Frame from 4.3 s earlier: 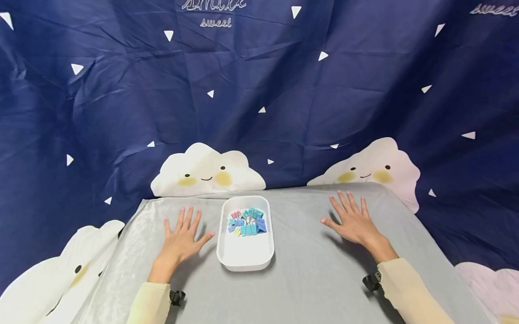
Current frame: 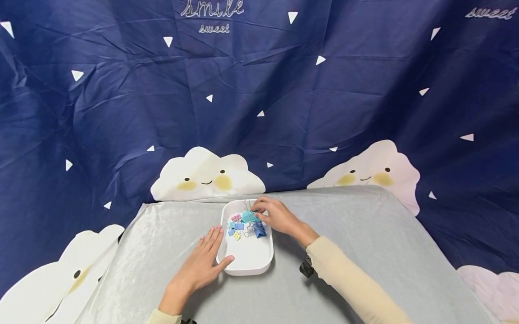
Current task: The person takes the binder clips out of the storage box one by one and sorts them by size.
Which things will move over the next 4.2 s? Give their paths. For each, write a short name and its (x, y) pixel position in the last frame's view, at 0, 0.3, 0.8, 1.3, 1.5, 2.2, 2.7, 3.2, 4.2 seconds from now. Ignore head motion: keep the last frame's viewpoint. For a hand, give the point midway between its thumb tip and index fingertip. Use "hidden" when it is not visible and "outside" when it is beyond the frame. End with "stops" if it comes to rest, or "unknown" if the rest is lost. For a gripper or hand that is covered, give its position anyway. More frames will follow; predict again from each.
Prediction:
large teal binder clip: (249, 217) (255, 216) (267, 211) (278, 206) (283, 206) (289, 208) stops
right hand: (258, 213) (264, 210) (276, 206) (287, 202) (292, 202) (299, 204) stops

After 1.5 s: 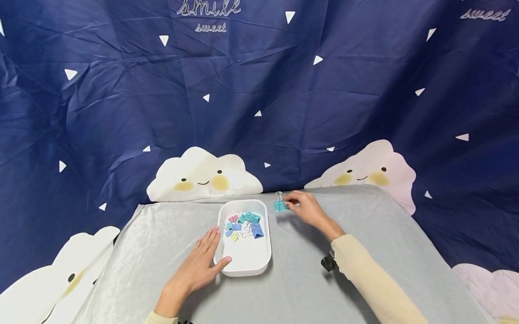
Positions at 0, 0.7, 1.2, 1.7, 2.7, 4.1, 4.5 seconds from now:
right hand: (289, 202) (296, 204) (298, 207) (298, 206) (299, 206) (251, 211) (256, 221)

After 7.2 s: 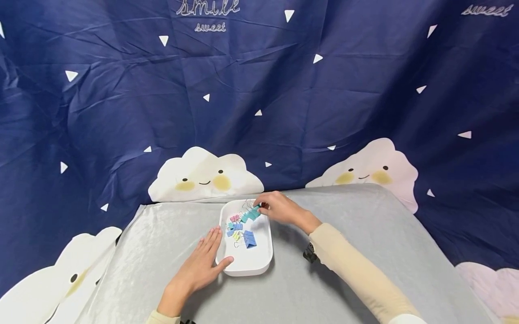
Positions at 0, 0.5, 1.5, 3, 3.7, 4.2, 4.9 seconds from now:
large teal binder clip: (254, 213) (267, 203) (300, 196) (310, 208) stops
right hand: (261, 209) (275, 199) (310, 193) (319, 204) stops

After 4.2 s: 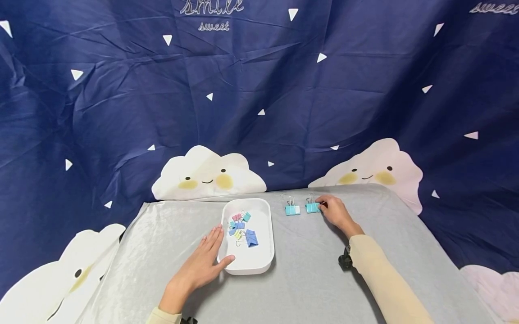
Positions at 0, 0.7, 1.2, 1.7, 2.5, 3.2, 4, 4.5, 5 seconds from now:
large blue binder clip: (251, 238) (251, 238) (251, 238) (251, 238) (251, 238) (253, 238) (250, 236) (251, 231) (252, 224)
right hand: (323, 204) (325, 202) (313, 192) (284, 197) (248, 227) (257, 243) (254, 234) (255, 225) (259, 220)

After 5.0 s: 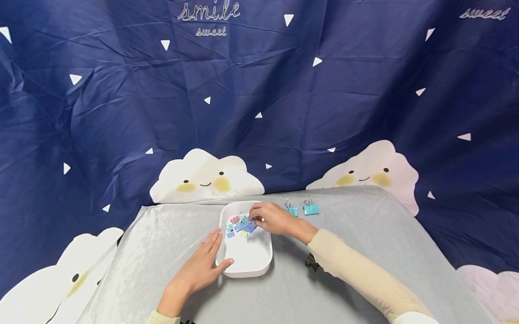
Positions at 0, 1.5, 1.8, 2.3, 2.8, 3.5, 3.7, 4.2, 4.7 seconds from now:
large blue binder clip: (250, 227) (286, 204) (295, 202) (303, 201) (313, 199) (327, 199) (329, 200) (331, 203) (330, 206)
right hand: (257, 222) (295, 199) (304, 197) (313, 195) (324, 194) (337, 195) (340, 196) (341, 199) (339, 202)

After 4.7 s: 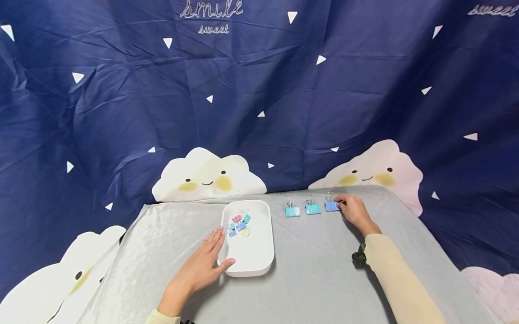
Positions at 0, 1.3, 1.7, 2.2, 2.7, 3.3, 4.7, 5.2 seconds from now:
right hand: (342, 202) (346, 202) (344, 202) (346, 200) (338, 195) (301, 191) (245, 206) (240, 217)

